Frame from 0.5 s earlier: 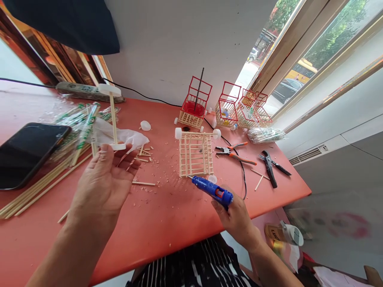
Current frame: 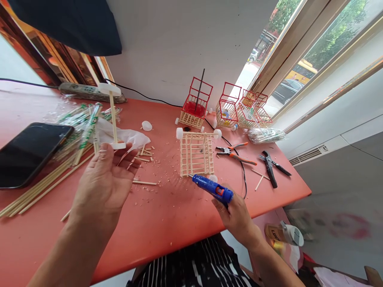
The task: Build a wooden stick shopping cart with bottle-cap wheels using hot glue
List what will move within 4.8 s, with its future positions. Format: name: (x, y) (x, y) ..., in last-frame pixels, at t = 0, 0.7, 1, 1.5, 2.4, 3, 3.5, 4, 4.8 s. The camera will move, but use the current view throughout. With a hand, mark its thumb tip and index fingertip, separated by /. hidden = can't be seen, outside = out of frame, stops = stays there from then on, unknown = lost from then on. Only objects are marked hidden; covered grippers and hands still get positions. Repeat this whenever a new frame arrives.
blue hot glue gun: (212, 189) (212, 189) (213, 189) (217, 190) (242, 151) (246, 154) stops
wooden axle with two white bottle-cap wheels: (114, 118) (112, 118) (112, 117) (109, 115) (101, 113) (190, 160) (202, 169) (200, 172) (199, 173)
left hand: (105, 142)/(120, 147) (107, 138)/(118, 147) (107, 138)/(117, 147) (107, 139)/(113, 146) (106, 138)/(106, 144) (167, 169)/(162, 156) (182, 176)/(178, 164) (182, 178)/(177, 168) (180, 180)/(179, 171)
right hand: (214, 197)/(214, 196) (214, 196)/(213, 194) (215, 197)/(216, 198) (219, 196)/(216, 188) (246, 159)/(245, 151) (264, 155)/(255, 148) (223, 172)/(220, 162) (218, 175)/(218, 163) (218, 176)/(218, 166)

